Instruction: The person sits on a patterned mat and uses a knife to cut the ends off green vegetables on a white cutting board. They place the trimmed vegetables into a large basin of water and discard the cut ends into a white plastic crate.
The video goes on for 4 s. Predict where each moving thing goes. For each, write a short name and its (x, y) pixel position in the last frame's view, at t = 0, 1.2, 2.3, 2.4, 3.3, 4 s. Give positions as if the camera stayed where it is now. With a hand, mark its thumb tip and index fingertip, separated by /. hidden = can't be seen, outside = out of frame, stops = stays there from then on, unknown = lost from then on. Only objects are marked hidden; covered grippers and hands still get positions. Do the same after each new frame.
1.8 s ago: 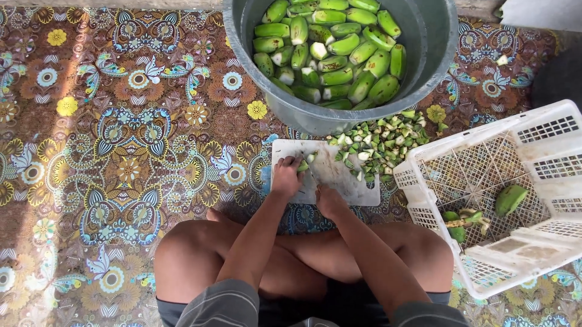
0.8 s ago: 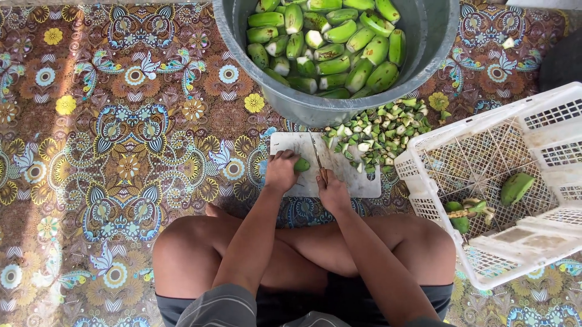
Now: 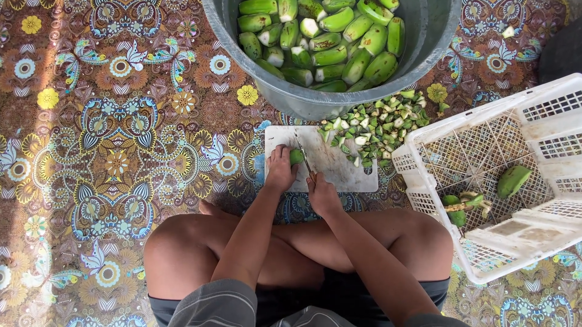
knife with wooden handle: (305, 159) (305, 163) (304, 162) (301, 157) (464, 139) outside
green banana: (295, 157) (295, 157) (295, 155) (294, 155) (290, 44) hidden
left hand: (298, 167)/(293, 150) (297, 167)/(292, 153) (298, 165)/(292, 151) (298, 165)/(290, 152) (297, 54)/(281, 27) (286, 53)/(290, 46)
right hand: (311, 178)/(315, 180) (310, 184)/(315, 187) (310, 182)/(314, 187) (307, 176)/(312, 181) (417, 171)/(428, 172) (353, 15)/(362, 22)

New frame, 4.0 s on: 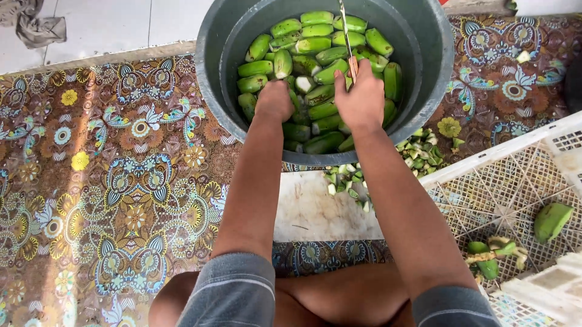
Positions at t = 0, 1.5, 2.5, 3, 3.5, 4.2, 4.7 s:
knife with wooden handle: (347, 38) outside outside outside (374, 205) (383, 193) (311, 220)
green banana: (552, 222) (552, 222) (544, 214) (345, 201) (290, 206) (294, 208) (295, 202)
left hand: (283, 107)/(287, 99) (541, 231)/(552, 224) (531, 211)/(532, 202) (323, 210)/(321, 219) (279, 212)/(272, 219) (289, 219)/(284, 205) (290, 213)/(286, 199)
right hand: (340, 73)/(350, 78) outside outside (579, 234)/(580, 238) (376, 211)/(391, 216) (382, 205)/(390, 209) (313, 239)/(321, 245)

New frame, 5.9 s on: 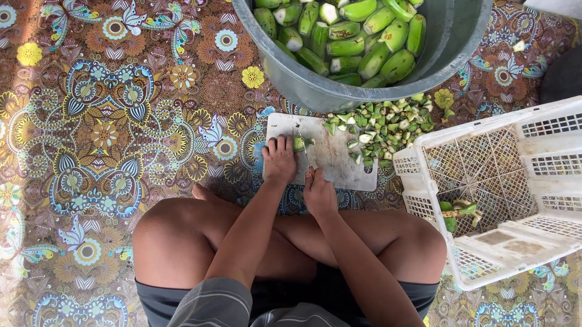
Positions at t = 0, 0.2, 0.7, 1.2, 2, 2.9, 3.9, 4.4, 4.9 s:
knife with wooden handle: (305, 150) (305, 151) (304, 150) (305, 152) (306, 158) (323, 151) (311, 151) (309, 148) (311, 155)
cut banana tip: hidden hidden hidden hidden (312, 147) (334, 140) stops
left hand: (298, 154)/(288, 137) (298, 154)/(289, 137) (297, 155)/(289, 138) (296, 155)/(289, 138) (297, 159)/(288, 141) (297, 147)/(273, 152) (301, 158)/(300, 145) stops
right hand: (310, 174)/(313, 178) (311, 174)/(313, 177) (308, 169)/(315, 167) (309, 170)/(314, 170) (307, 168)/(313, 175) (323, 166)/(326, 175) (315, 174)/(316, 179) (316, 169)/(317, 178) (318, 175)/(318, 183)

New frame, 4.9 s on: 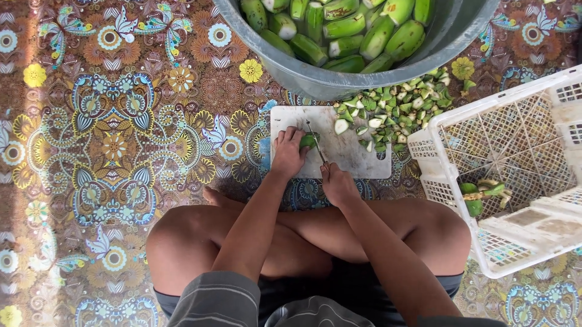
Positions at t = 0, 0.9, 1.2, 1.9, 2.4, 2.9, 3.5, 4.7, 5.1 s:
knife with wooden handle: (317, 145) (320, 150) (366, 137) (392, 130) (546, 153) (524, 134) (543, 56) outside outside
green banana: (306, 141) (305, 140) (304, 142) (326, 148) (453, 100) (448, 92) hidden hidden hidden
left hand: (308, 149)/(305, 136) (307, 147)/(302, 135) (309, 157)/(301, 132) (332, 151)/(321, 133) (446, 108)/(448, 79) (376, 128)/(382, 117) (410, 92)/(414, 90) (307, 29)/(298, 23) outside
right hand: (326, 165)/(328, 174) (327, 165)/(332, 172) (359, 157)/(363, 162) (366, 154)/(365, 152) (477, 174)/(476, 171) (464, 152)/(461, 153) (486, 71)/(487, 85) (367, 7)/(372, 17) (385, 16)/(396, 15)

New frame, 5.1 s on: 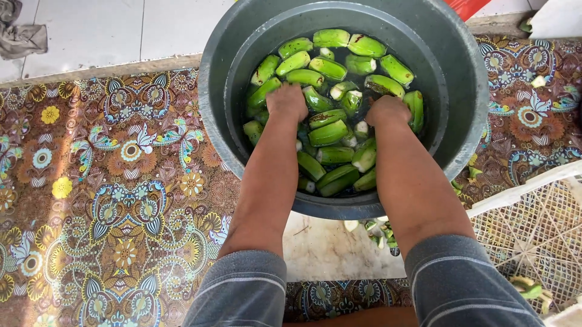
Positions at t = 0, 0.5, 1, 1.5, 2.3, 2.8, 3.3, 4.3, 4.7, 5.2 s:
knife with wooden handle: (368, 98) (347, 95) (355, 72) (339, 54) (349, 38) (356, 48) (368, 33) (369, 45) (348, 69) (374, 77)
left hand: (301, 100)/(296, 93) (302, 142)/(281, 120) (325, 105)/(282, 77) (318, 79)/(296, 84) (314, 89)/(292, 57) (338, 166)/(333, 120) (287, 39)/(278, 37) (364, 121)/(350, 81) (324, 129)/(311, 111) (333, 126)/(333, 94)
right hand: (378, 114)/(388, 112) (364, 115)/(366, 111) (368, 104)/(377, 88) (359, 87)/(354, 84) (368, 81)/(366, 79) (374, 88)/(375, 83) (376, 68)/(381, 54) (383, 79)/(395, 74) (351, 93)/(357, 94) (381, 107)/(391, 99)

